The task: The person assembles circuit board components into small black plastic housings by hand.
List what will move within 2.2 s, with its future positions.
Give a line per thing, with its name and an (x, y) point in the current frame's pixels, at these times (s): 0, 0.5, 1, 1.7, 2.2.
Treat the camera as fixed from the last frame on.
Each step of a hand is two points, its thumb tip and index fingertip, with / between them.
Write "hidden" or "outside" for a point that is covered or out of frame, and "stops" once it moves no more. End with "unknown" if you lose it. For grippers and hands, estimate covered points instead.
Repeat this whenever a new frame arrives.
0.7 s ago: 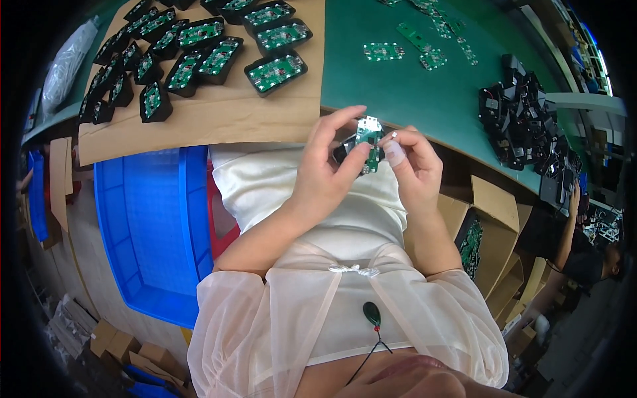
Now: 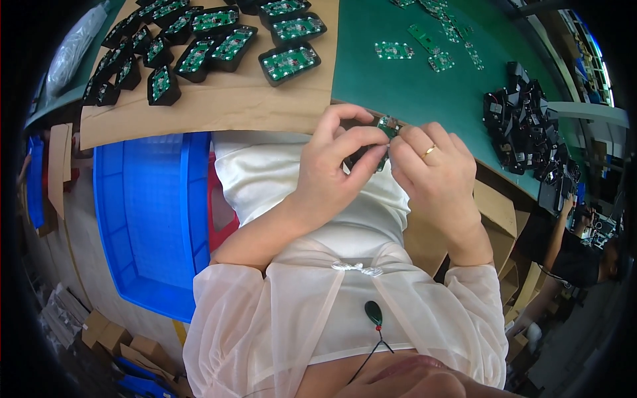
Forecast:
left hand: (378, 151)/(382, 141) (377, 145)/(378, 134) (370, 140)/(370, 119) (371, 141)/(369, 116) (373, 141)/(373, 114)
right hand: (402, 154)/(402, 148) (389, 142)/(396, 135) (392, 153)/(397, 147) (392, 154)/(395, 147) (389, 151)/(392, 143)

